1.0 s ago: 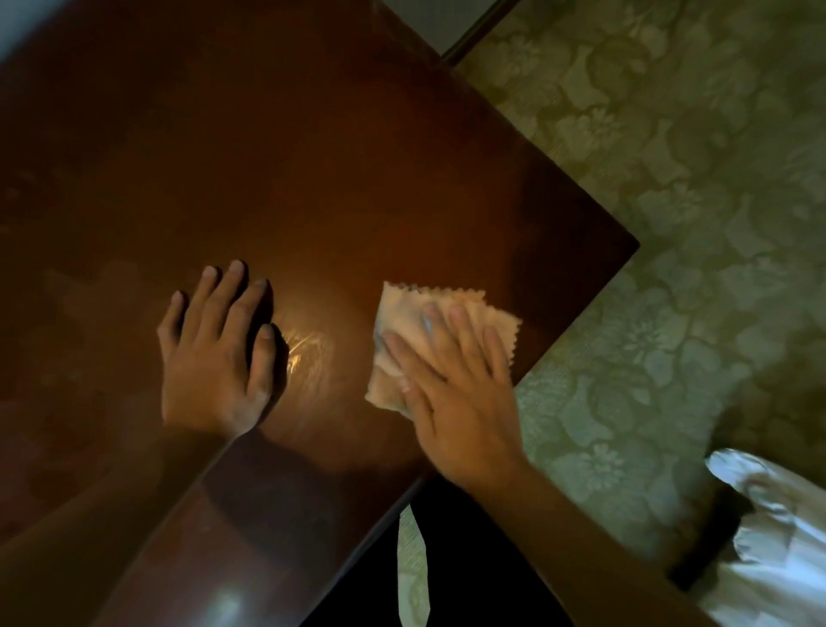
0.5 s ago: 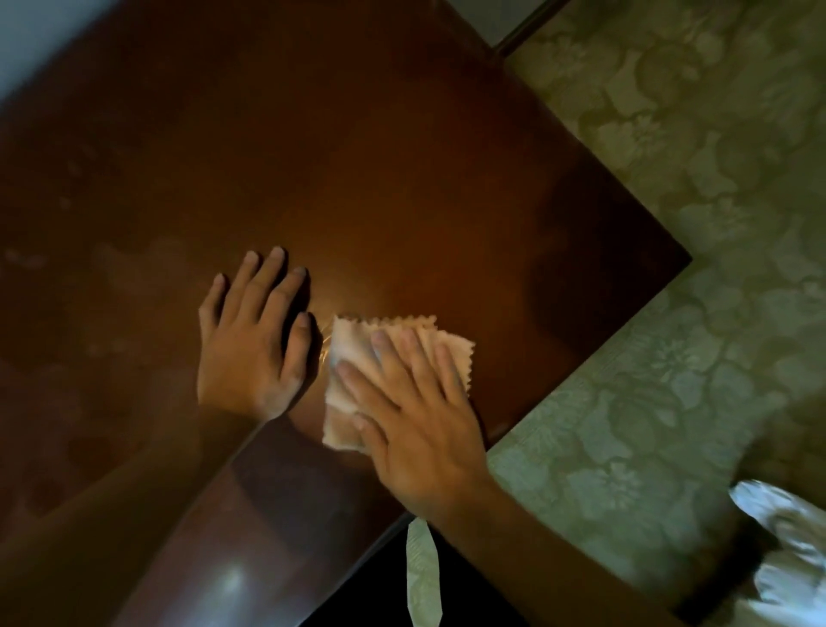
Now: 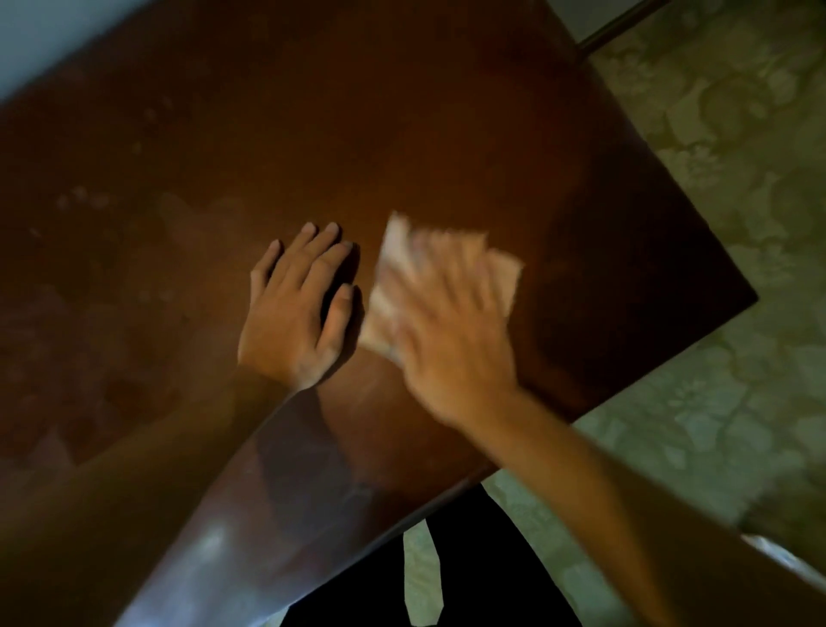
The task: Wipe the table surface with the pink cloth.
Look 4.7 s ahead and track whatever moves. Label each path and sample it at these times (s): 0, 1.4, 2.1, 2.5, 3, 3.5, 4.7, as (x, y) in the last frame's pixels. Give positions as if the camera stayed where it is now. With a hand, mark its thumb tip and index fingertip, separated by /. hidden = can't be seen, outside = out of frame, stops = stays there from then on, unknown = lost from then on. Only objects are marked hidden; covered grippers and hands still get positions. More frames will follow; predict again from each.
pink cloth with zigzag edges: (439, 295) (226, 441) (256, 530) (134, 396) (147, 193) (140, 120) (93, 427)
left hand: (345, 280)/(347, 240) (171, 506)/(161, 453) (170, 506)/(160, 456) (94, 485)/(89, 449) (110, 264)/(111, 228) (141, 198)/(107, 150) (66, 517)/(51, 464)
right hand: (401, 317)/(394, 262) (207, 477)/(176, 436) (226, 579)/(211, 532) (104, 448)/(85, 401) (120, 238)/(106, 201) (117, 167)/(96, 129) (86, 477)/(36, 444)

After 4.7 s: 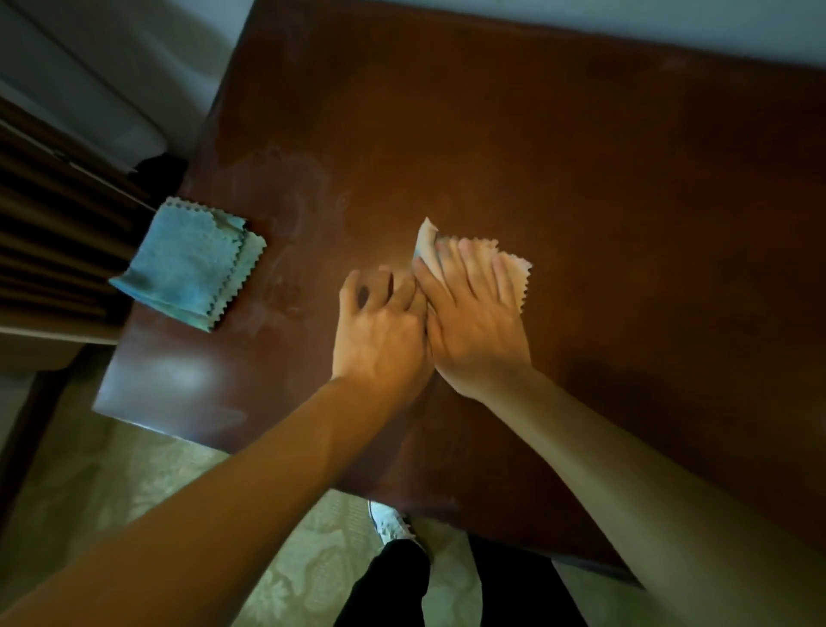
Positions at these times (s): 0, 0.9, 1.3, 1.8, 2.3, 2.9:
pink cloth with zigzag edges: (470, 281) (267, 373) (287, 369) (380, 329) (341, 181) (321, 367)
left hand: (425, 324)/(422, 276) (190, 428)/(214, 402) (239, 419)/(247, 363) (340, 370)/(333, 323) (291, 214)/(279, 184) (262, 425)/(272, 410)
right hand: (430, 305)/(426, 255) (221, 416)/(220, 356) (247, 402)/(240, 342) (333, 377)/(342, 306) (308, 237)/(294, 166) (280, 417)/(274, 346)

